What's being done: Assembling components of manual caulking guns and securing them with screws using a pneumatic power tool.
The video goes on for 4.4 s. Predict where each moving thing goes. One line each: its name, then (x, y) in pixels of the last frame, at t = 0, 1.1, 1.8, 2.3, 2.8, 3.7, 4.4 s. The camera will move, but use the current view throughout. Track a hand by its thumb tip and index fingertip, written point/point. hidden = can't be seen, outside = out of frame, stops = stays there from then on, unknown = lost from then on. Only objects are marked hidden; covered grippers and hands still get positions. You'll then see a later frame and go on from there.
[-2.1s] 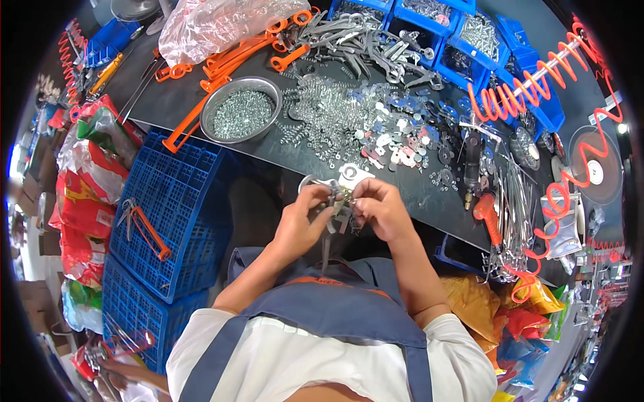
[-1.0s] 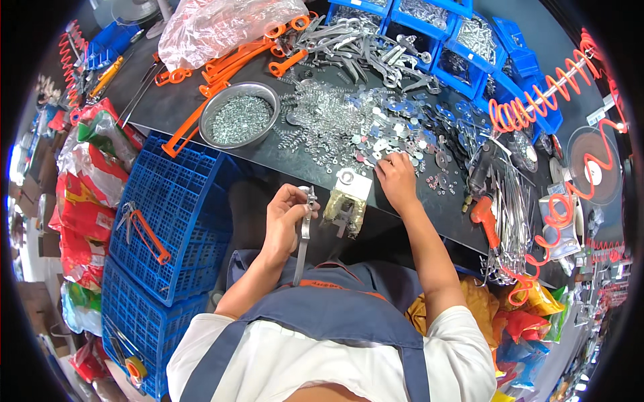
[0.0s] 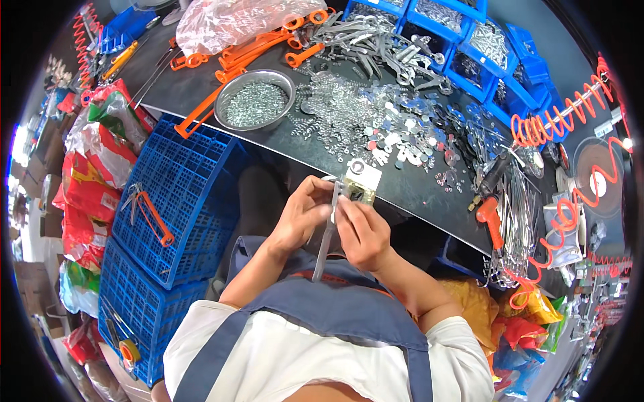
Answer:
gray metal caulking gun handle assembly: (331, 216) (318, 205) (332, 210) (304, 196) (300, 184) (335, 208) (340, 205)
hooked metal plunger rod: hidden (522, 233) (457, 251) (361, 211) (358, 231) (373, 241) (376, 245)
left hand: (330, 207)/(331, 188) (317, 188)/(327, 170) (339, 203)/(336, 171) (307, 191)/(302, 164) (331, 214)/(340, 179) (355, 223)/(362, 202) (362, 211)/(361, 201)
right hand: (340, 220)/(341, 208) (527, 235)/(530, 229) (466, 245)/(460, 247) (400, 252)/(387, 228) (364, 244)/(361, 225) (387, 160)/(390, 160) (393, 187)/(391, 180)

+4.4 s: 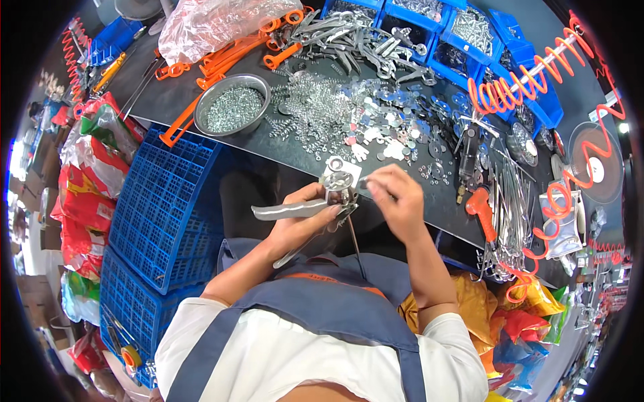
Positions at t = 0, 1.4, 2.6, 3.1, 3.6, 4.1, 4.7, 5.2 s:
gray metal caulking gun handle assembly: (317, 204) (324, 220) (302, 215) (324, 227) (329, 215) (329, 211) (329, 215) (326, 221)
hooked metal plunger rod: (355, 243) (354, 245) (345, 233) hidden hidden hidden hidden hidden
orange caulking gun barrel frame: (182, 120) (182, 120) (182, 120) (182, 120) (182, 120) (182, 120) (145, 116) (337, 137)
left hand: (339, 209)/(339, 199) (342, 226)/(343, 223) (313, 218)/(320, 188) (340, 227)/(344, 196) (330, 214)/(333, 198) (324, 211)/(332, 199) (143, 133)/(149, 132) (325, 201)/(327, 153)
right hand: (372, 184)/(370, 177) (406, 132)/(408, 128) (392, 180)/(390, 178) (442, 130)/(442, 130) (346, 192)/(348, 185) (348, 193)/(351, 192) (374, 189)/(372, 186) (304, 154)/(327, 121)

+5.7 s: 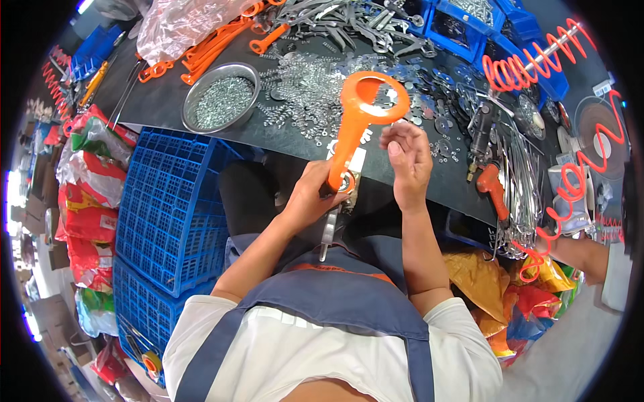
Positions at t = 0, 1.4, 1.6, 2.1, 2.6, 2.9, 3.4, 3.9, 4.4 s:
orange caulking gun barrel frame: (354, 129) (347, 127) (349, 127) (337, 117) stops
orange pneumatic screwdriver: (490, 183) (490, 183) (490, 183) (490, 183) (494, 183) (535, 200) (423, 212) (414, 211) (430, 214)
left hand: (346, 196)/(343, 162) (345, 196)/(328, 166) (342, 196)/(332, 173) (309, 178)/(302, 156) (227, 98)/(224, 95) (207, 84)/(211, 85) (296, 180)/(304, 175) (314, 182)/(317, 192) (320, 187)/(324, 190)
right hand: (390, 151)/(397, 128) (348, 174)/(354, 181) (345, 177)/(359, 182) (419, 176)/(427, 175) (492, 193)/(501, 183) (524, 211)/(514, 188) (403, 249)/(387, 221) (398, 242)/(384, 221) (408, 243)/(399, 218)

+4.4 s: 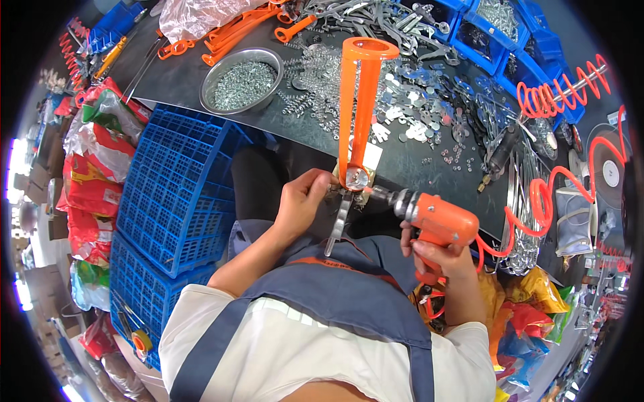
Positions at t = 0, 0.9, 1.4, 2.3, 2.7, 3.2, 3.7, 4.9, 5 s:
orange caulking gun barrel frame: (359, 106) (367, 103) (359, 106) (359, 106) (361, 103) (381, 143) (385, 136) (371, 127) (373, 123)
orange pneumatic screwdriver: (441, 219) (449, 197) (448, 224) (432, 246) (450, 222) (412, 177) (400, 164) (389, 150) (393, 149)
left hand: (334, 181)/(337, 185) (345, 201)/(351, 190) (325, 188)/(337, 205) (330, 198)/(337, 208) (347, 196)/(349, 187) (355, 198)/(357, 191) stops
right hand: (416, 246)/(409, 220) (432, 229)/(425, 201) (424, 250)/(417, 225) (409, 267)/(398, 242) (424, 242)/(419, 217) (410, 210)/(403, 193) (415, 201)/(412, 196) (403, 185)/(399, 179) (401, 183)/(394, 173)

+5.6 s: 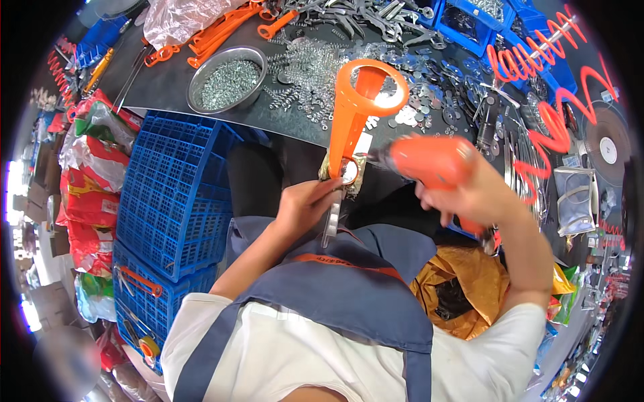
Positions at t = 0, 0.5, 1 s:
orange pneumatic screwdriver: (431, 163) (446, 211) (425, 219)
left hand: (332, 191)/(333, 182) (304, 190)/(317, 195) (305, 194)/(314, 190)
right hand: (428, 200)/(413, 164) (421, 245)/(412, 219) (401, 251)/(393, 229)

